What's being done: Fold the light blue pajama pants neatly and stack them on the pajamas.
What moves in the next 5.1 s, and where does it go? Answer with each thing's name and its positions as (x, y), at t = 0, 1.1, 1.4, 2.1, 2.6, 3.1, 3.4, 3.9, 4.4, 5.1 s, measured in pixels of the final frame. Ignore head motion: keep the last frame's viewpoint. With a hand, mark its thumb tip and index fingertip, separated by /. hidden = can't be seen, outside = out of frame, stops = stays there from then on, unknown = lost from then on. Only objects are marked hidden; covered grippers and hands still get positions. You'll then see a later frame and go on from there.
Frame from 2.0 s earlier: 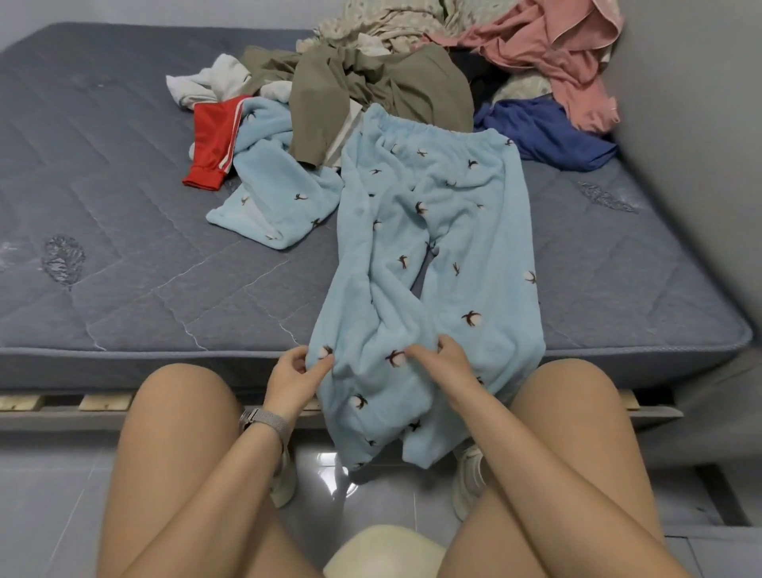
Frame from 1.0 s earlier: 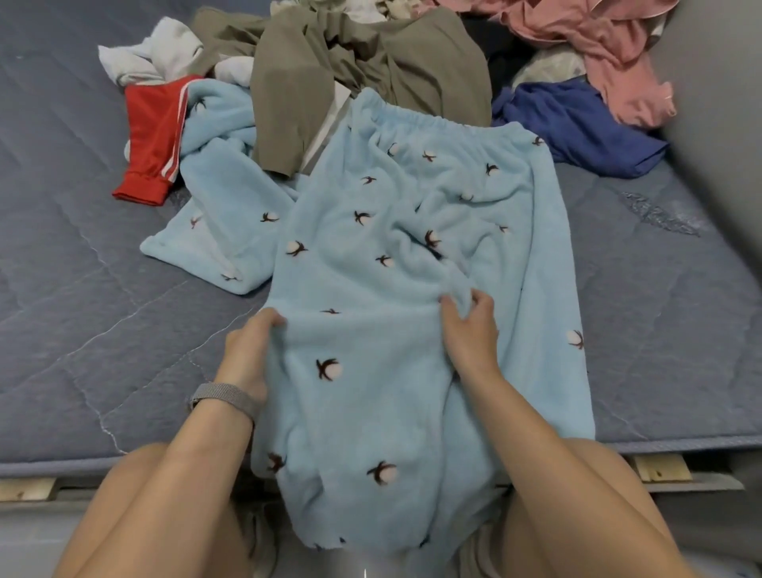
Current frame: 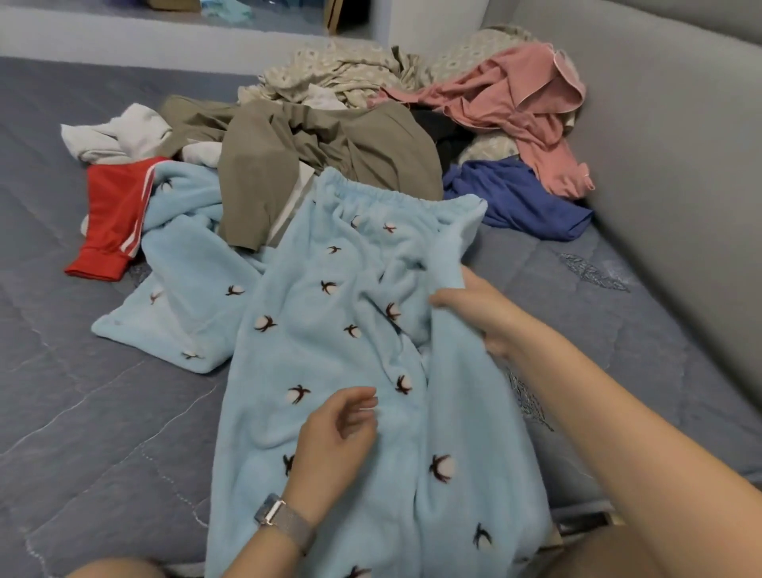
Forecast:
light blue pajama pants: (381, 364) (339, 389) (319, 413) (315, 441) (339, 354) (339, 335) (327, 327) (342, 334) (415, 342) (468, 341)
left hand: (369, 418)/(375, 394) (315, 430)/(324, 449) (223, 465)/(227, 477) (196, 549)/(197, 535) (278, 420)/(235, 391) (274, 356)/(261, 371) (240, 362)/(228, 386) (294, 382)/(298, 370) (395, 268)/(372, 265) (433, 397)/(469, 366)
right hand: (432, 298)/(425, 264) (297, 455)/(328, 415) (231, 539)/(226, 516) (322, 462)/(344, 413) (377, 277)/(359, 241) (341, 223)/(341, 213) (293, 240)/(271, 233) (355, 212)/(382, 221) (610, 287)/(623, 292) (679, 348)/(701, 370)

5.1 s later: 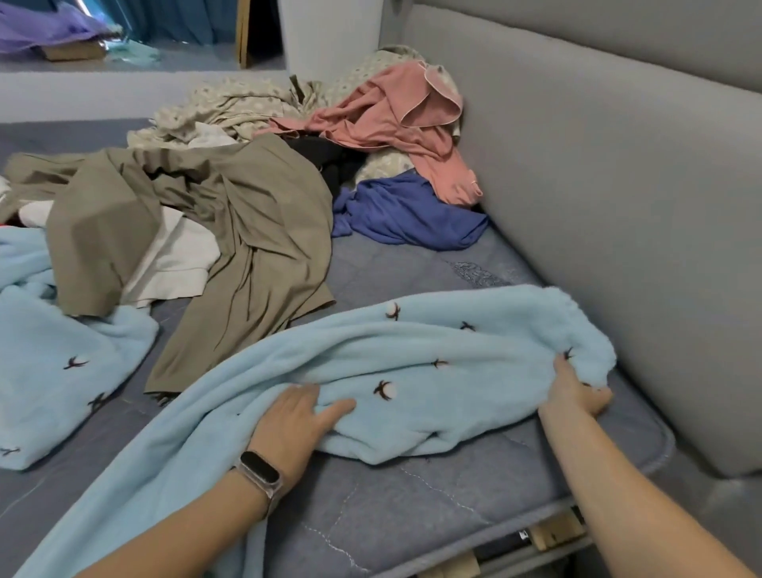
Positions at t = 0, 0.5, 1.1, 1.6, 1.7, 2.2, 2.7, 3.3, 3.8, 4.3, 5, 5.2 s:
light blue pajama pants: (345, 375) (319, 382) (233, 443) (207, 443) (232, 434) (234, 435) (189, 468) (190, 454) (171, 455) (179, 460) (201, 455) (209, 450)
left hand: (306, 446)/(341, 405) (170, 489)/(153, 438) outside/(87, 577) outside outside outside outside outside outside outside outside outside
right hand: (555, 349)/(583, 366) (287, 450)/(294, 421) (134, 528)/(126, 545) (41, 549)/(18, 572) (44, 575)/outside (114, 551)/(129, 492) (112, 554)/(137, 541) (187, 419)/(200, 376) (158, 391)/(169, 386) (163, 370)/(150, 348) (171, 451)/(197, 416) (196, 444)/(198, 454)

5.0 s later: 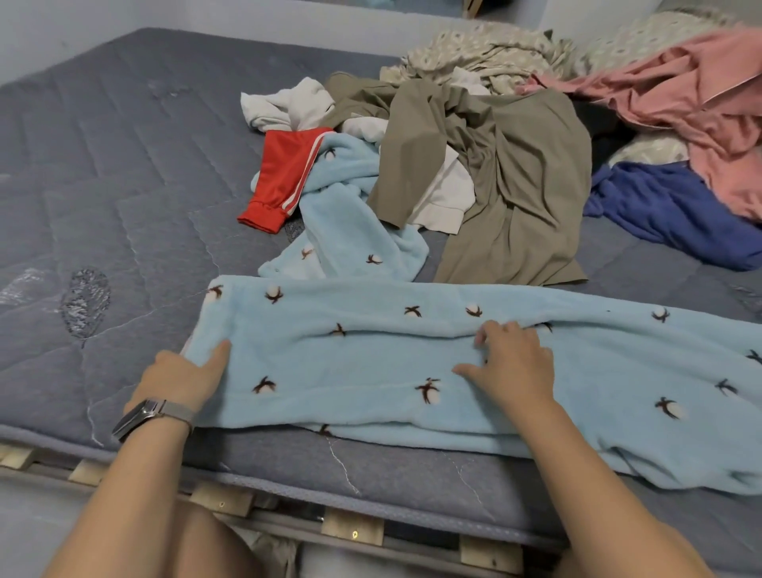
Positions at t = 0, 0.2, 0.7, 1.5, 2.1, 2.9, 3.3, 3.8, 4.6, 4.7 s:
light blue pajama pants: (488, 375) (498, 375) (513, 372) (515, 374) (638, 407) (661, 400) (679, 403) (683, 395) (538, 362) (534, 363)
left hand: (232, 339)/(176, 367) (228, 349)/(194, 372) (210, 350)/(174, 355) (200, 353)/(179, 380) (467, 310)/(445, 294) (599, 386)/(581, 374) (713, 439)/(644, 375) (517, 388)/(489, 344) (432, 330)/(427, 335) (429, 329)/(399, 324)
right hand: (456, 361)/(479, 341) (478, 364)/(478, 373) (469, 439)/(479, 410) (486, 415)/(485, 380) (653, 419)/(644, 395) outside outside outside (511, 360)/(500, 351) (539, 355)/(537, 330)

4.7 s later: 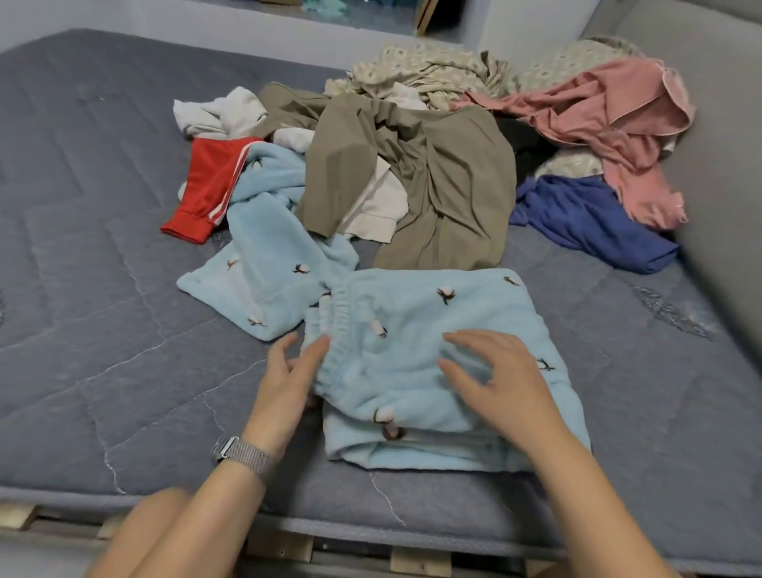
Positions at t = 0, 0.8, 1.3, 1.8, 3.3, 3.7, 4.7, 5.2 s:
light blue pajama pants: (435, 367) (427, 365) (400, 346) (269, 286) outside outside outside outside
left hand: (331, 337)/(313, 333) (383, 362)/(356, 375) (280, 382)/(304, 365) outside unknown
right hand: (438, 359)/(440, 334) (515, 362)/(512, 374) (544, 385)/(504, 374) (181, 251)/(197, 271) outside outside outside outside

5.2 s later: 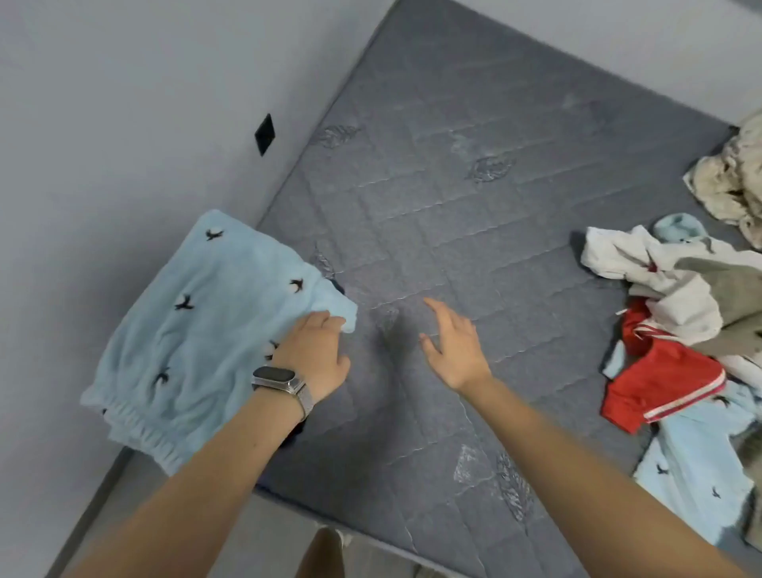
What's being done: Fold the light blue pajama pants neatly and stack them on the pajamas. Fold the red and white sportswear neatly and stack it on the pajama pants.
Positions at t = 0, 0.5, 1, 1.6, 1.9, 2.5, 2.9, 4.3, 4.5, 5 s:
red and white sports jacket: (661, 378) (661, 378) (667, 383) (709, 380) outside outside outside outside outside outside
left hand: (341, 350)/(341, 314) (584, 429)/(580, 419) (611, 417)/(617, 415) (759, 384)/(686, 385) outside unknown
right hand: (422, 335)/(427, 303) (693, 481)/(684, 469) (686, 385)/(690, 391) (699, 423)/(673, 410) outside outside unknown

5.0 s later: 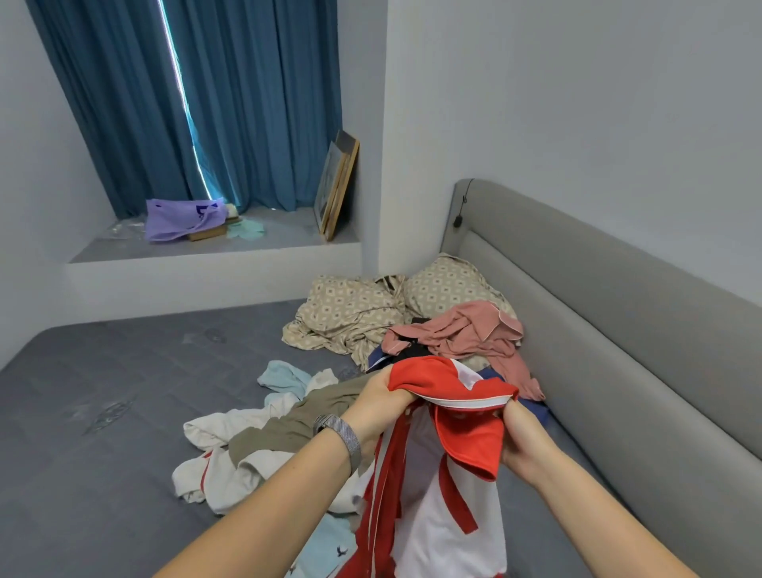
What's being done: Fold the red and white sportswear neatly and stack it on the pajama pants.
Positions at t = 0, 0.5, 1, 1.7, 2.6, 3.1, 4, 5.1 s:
red and white sports jacket: (441, 465) (515, 414) (514, 468) (469, 563) outside outside outside outside
left hand: (426, 387)/(431, 369) (499, 370)/(490, 353) (500, 437)/(493, 413) (407, 563)/(405, 549) outside outside/(473, 573) outside outside
right hand: (483, 388)/(473, 389) (530, 355)/(516, 359) (516, 467)/(490, 404) (499, 522)/(503, 535) outside (577, 548)/(586, 542) (576, 563)/(577, 546) outside

